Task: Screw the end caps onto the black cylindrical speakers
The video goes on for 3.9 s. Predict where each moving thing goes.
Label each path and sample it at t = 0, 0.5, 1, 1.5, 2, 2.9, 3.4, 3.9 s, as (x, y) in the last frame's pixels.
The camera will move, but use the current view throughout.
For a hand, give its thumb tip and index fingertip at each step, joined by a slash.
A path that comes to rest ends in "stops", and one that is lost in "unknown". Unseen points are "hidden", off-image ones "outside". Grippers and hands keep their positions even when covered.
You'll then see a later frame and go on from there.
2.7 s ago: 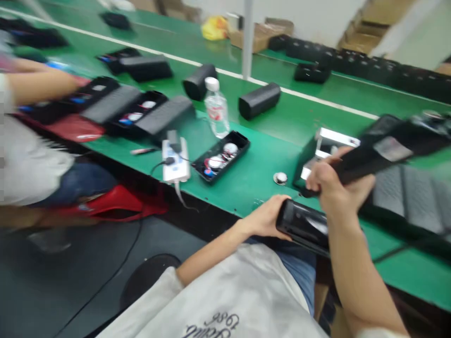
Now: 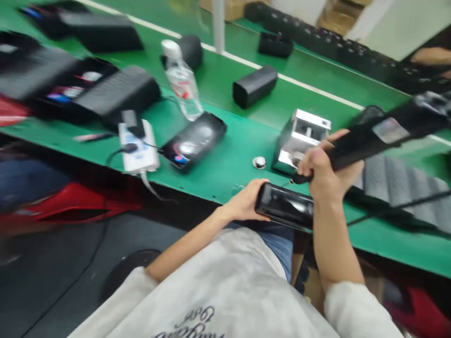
black electric screwdriver: (373, 139) (440, 102) (424, 110) outside (437, 167) outside (426, 101) (444, 122)
right hand: (314, 150)/(331, 143) (388, 85)/(411, 86) (367, 104)/(389, 96) outside (381, 162)/(403, 161) (431, 156)/outside (389, 88)/(399, 91) (400, 112)/(430, 102)

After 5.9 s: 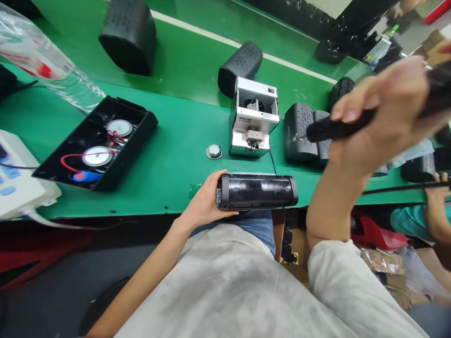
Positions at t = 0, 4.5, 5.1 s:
black electric screwdriver: hidden (401, 85) (340, 37)

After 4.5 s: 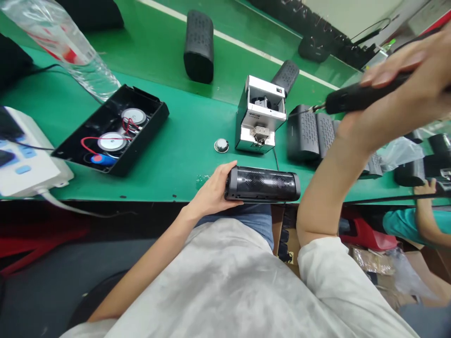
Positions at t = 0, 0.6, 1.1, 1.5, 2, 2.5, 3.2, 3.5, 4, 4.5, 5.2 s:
black electric screwdriver: (395, 88) (347, 44) (382, 149) (371, 162) (355, 182) (383, 164) (351, 46) (369, 75) (429, 214) (437, 206) (366, 193)
black cylindrical speaker: (263, 185) (263, 185) (263, 186) (263, 186) (258, 187) (257, 184) (262, 186) (263, 187) (260, 183) (257, 187) (249, 186)
left hand: (240, 201)/(238, 161) (240, 201)/(237, 161) (244, 202)/(238, 161) (245, 203)/(237, 160) (242, 206)/(235, 161) (240, 203)/(235, 161) (240, 202)/(235, 160) (240, 201)/(235, 160) (243, 202)/(231, 158) (239, 200)/(231, 160) (230, 196)/(226, 163)
right hand: (429, 24)/(419, 31) (333, 12)/(334, 24) (399, 105)/(339, 99) unknown

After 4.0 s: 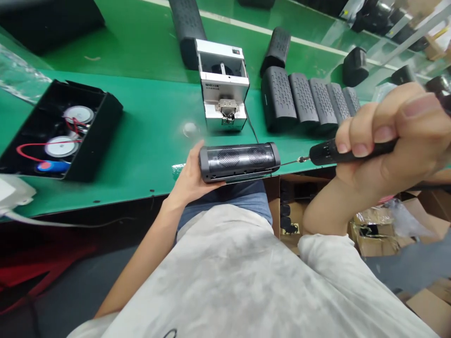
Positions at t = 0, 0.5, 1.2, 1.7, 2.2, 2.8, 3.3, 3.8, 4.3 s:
black electric screwdriver: (384, 141) (383, 125) (329, 141) (327, 139) (303, 58) outside outside (327, 38) (395, 130)
black cylindrical speaker: (240, 162) (237, 167) (230, 168) (240, 166) (242, 163) (240, 164) stops
left hand: (227, 185)/(202, 142) (222, 184)/(202, 144) (214, 182)/(199, 149) (222, 188)/(205, 149) (224, 185)/(205, 143) stops
right hand: (399, 99)/(392, 140) (280, 136)/(306, 116) (264, 153)/(283, 136) (277, 153)/(298, 135) unknown

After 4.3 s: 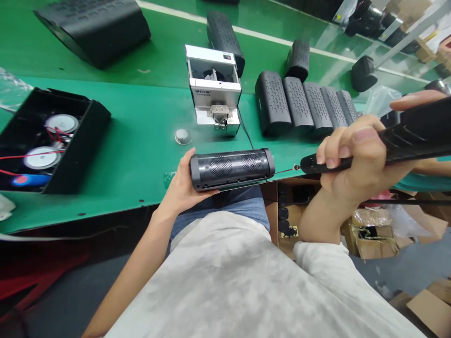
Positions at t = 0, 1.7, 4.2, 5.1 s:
black electric screwdriver: (391, 143) (323, 160) (292, 156) (328, 61)
black cylindrical speaker: (233, 170) outside (227, 35) (227, 35)
black cylindrical speaker: hidden hidden (225, 154) (235, 169)
left hand: (220, 191)/(195, 150) (154, 21)/outside (211, 176)/(217, 143) (220, 194)/(194, 147)
right hand: (360, 114)/(396, 108) (333, 151)/(319, 146) (299, 143)/(291, 146) outside

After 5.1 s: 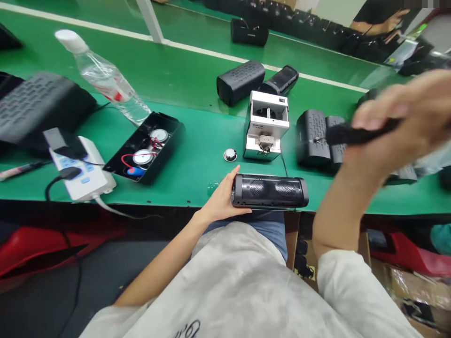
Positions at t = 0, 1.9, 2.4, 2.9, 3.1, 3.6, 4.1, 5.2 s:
black electric screwdriver: (388, 130) (286, 95) (302, 92) (319, 88) (326, 87) (342, 56) hidden (313, 96)
black cylindrical speaker: (270, 192) (268, 192) (264, 197) (263, 199) (268, 194) stops
left hand: (251, 212)/(240, 166) (254, 211)/(243, 169) (257, 222)/(250, 178) (257, 221)/(249, 180) (254, 211)/(244, 174) stops
right hand: (425, 69)/outside (257, 84)/(260, 64) unknown

